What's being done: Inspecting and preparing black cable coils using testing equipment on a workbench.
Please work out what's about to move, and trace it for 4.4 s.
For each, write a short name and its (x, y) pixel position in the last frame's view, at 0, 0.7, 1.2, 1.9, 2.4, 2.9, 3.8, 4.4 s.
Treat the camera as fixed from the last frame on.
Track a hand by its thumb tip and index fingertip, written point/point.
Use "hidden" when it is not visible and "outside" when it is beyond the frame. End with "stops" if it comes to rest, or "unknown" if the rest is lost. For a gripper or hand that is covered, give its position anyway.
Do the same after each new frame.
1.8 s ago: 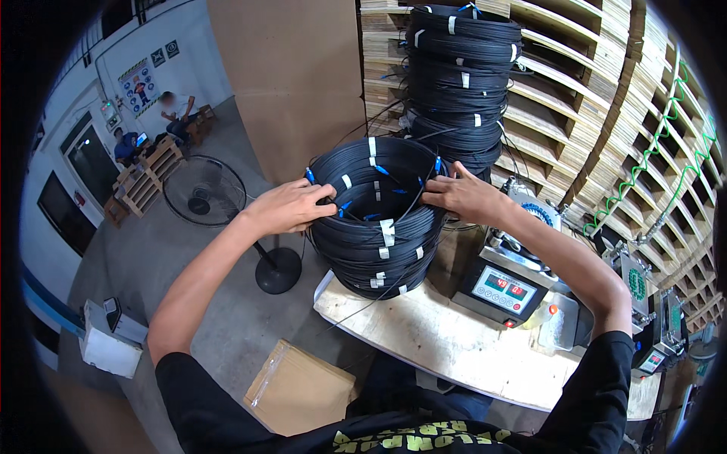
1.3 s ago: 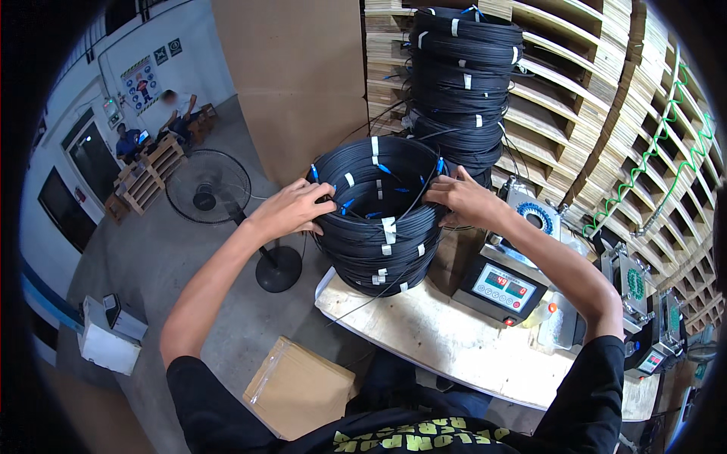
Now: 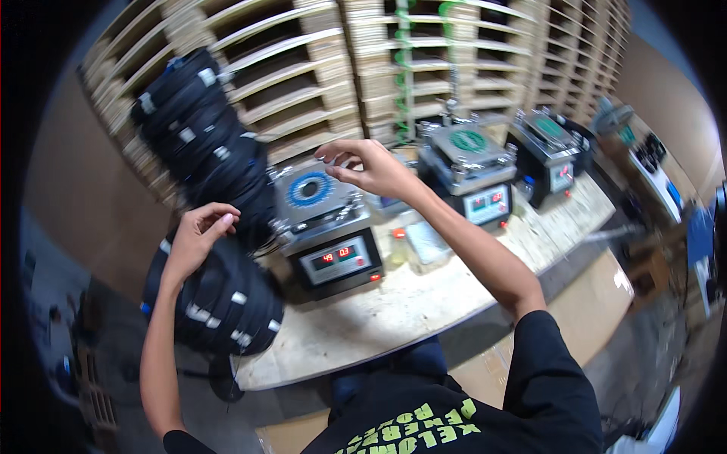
black cable coil with blue connectors: hidden (572, 129) (572, 129) (569, 143) (571, 126) (584, 88) (587, 110) (576, 134)
left hand: (230, 216)/(237, 215) (496, 159)/(501, 162) (557, 117)/(557, 123) (546, 137)/(532, 125) (550, 117)/(538, 109) (572, 49)/(558, 51) (589, 101)/(579, 82) (570, 121)/(549, 107)
right hand: (328, 171)/(319, 158) (574, 257)/(573, 249) (594, 163)/(593, 169) (580, 153)/(581, 164) (591, 132)/(591, 134) (613, 111)/(610, 107) (624, 150)/(615, 160) (604, 126)/(599, 128)

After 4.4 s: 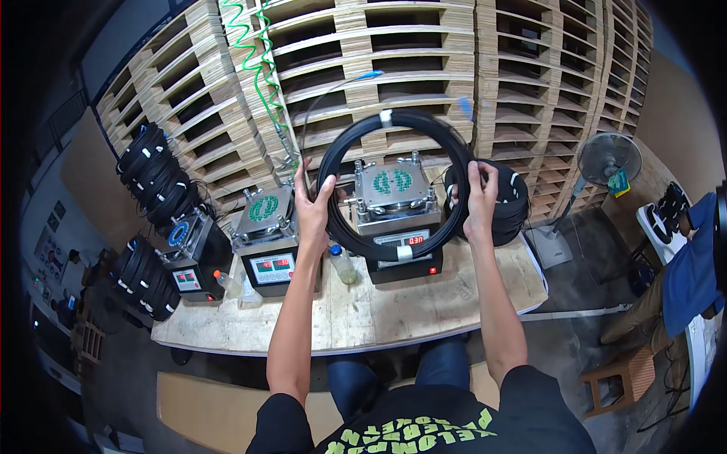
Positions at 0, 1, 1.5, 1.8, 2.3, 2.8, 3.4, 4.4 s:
black cable coil with blue connectors: (395, 185) (391, 198) (397, 187) (398, 212) (402, 220) (400, 226) stops
left hand: (330, 175)/(313, 161) (312, 185)/(325, 183) (288, 165)/(309, 163) (319, 177)/(326, 179) (339, 192)/(348, 191) (346, 199)/(349, 195) (345, 222)/(344, 215) (352, 254)/(359, 245)
right hand: (475, 164)/(474, 168) (462, 164)/(457, 171) (489, 133)/(474, 146) (464, 159)/(450, 163) (447, 177)/(441, 171) (449, 192)/(444, 183) (459, 210)/(457, 203) (449, 257)/(437, 249)

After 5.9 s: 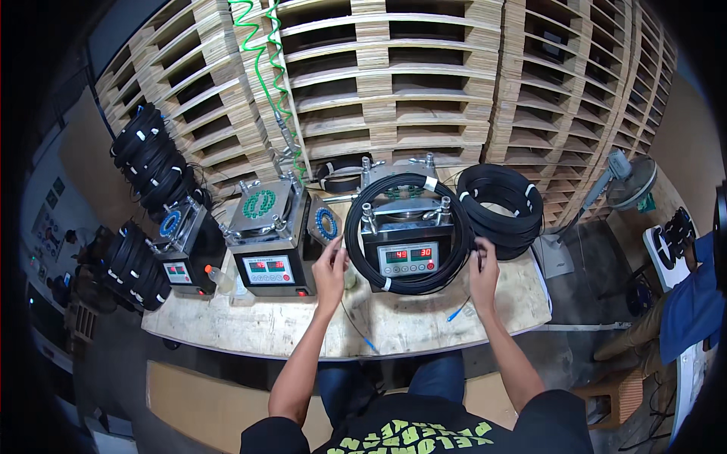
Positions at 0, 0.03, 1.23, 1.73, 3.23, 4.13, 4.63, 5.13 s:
left hand: (345, 247)/(344, 240) (348, 254)/(348, 245) (360, 267)/(375, 256) (365, 260)/(378, 251) (413, 247)/(424, 240) (416, 258)/(423, 259) (421, 269)/(424, 269) (410, 254)/(413, 244)
right hand: (472, 250)/(475, 239) (475, 257)/(477, 247) (424, 269)/(418, 248) (413, 273)/(404, 258) (418, 257)/(426, 274) (423, 270)/(418, 249) (418, 250)/(410, 245) (421, 258)/(412, 260)

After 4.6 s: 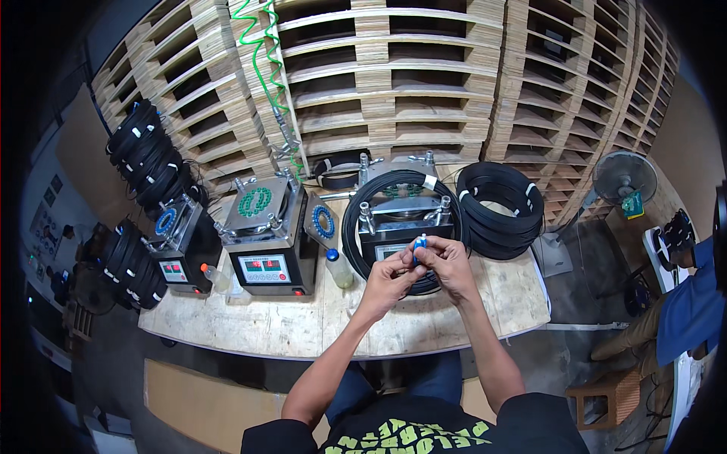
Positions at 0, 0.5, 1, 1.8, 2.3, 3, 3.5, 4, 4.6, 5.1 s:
left hand: (420, 271)/(423, 271) (409, 256)/(411, 246) (403, 242)/(404, 241) (422, 254)/(423, 247) (337, 247)/(339, 243) (232, 274)/(232, 275) (283, 256)/(287, 250) (416, 258)/(421, 238) (426, 248)/(430, 242) (418, 251)/(427, 245)
right hand: (417, 252)/(408, 247) (420, 260)/(411, 262) (423, 263)/(417, 268) (420, 264)/(413, 267) (433, 262)/(426, 265) (436, 262)/(430, 264) (430, 258)/(421, 257) (422, 265)/(416, 242) (421, 261)/(414, 256) (423, 257)/(428, 256)

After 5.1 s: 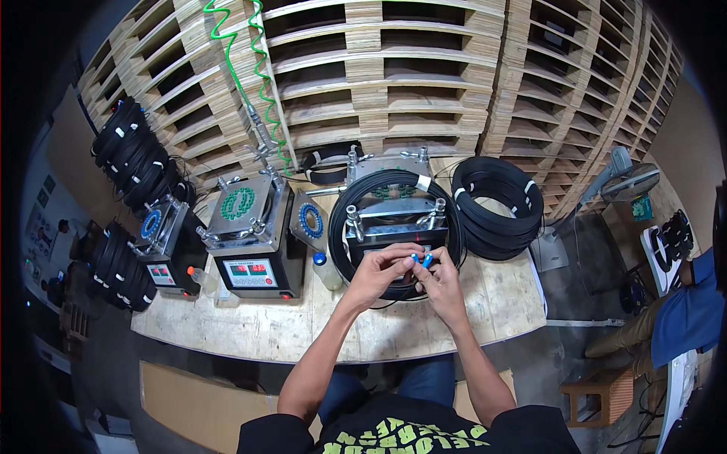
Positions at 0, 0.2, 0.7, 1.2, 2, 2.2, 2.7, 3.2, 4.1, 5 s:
left hand: (410, 258)/(420, 251) (375, 236)/(389, 234) (315, 172)/(316, 165) (370, 149)/(363, 148) (377, 162)/(373, 161) (373, 161)/(373, 162) (368, 157)/(368, 155) (368, 159)/(369, 160) (363, 161)/(362, 160) (377, 164)/(377, 159)
right hand: (415, 265)/(421, 262) (427, 256)/(425, 243) (471, 190)/(477, 186) (406, 161)/(409, 156) (410, 167)/(403, 164) (404, 164)/(396, 164) (431, 163)/(427, 161) (406, 164)/(404, 162) (413, 171)/(405, 161) (418, 169)/(412, 159)

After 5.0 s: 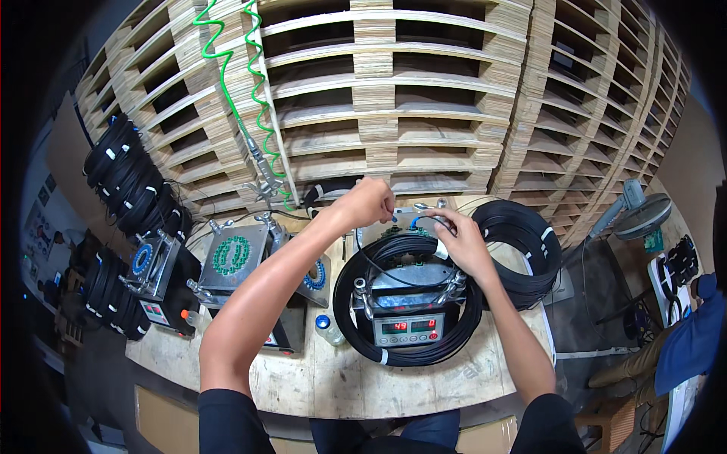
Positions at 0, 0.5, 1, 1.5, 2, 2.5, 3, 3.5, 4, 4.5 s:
left hand: (388, 219)/(388, 212) (399, 216)/(403, 212) (392, 214)/(385, 219) (400, 208)/(403, 211) (399, 213)/(402, 214) (403, 209)/(398, 221) (390, 188)/(395, 190) (355, 184)/(362, 186) (335, 186)/(351, 194) (343, 191)/(352, 208)
right hand: (435, 228)/(429, 215) (439, 230)/(433, 216) (442, 218)/(432, 214) (417, 202)/(429, 202) (445, 192)/(441, 193) (445, 192)/(436, 185) (451, 188)/(464, 176) (432, 227)/(453, 200) stops

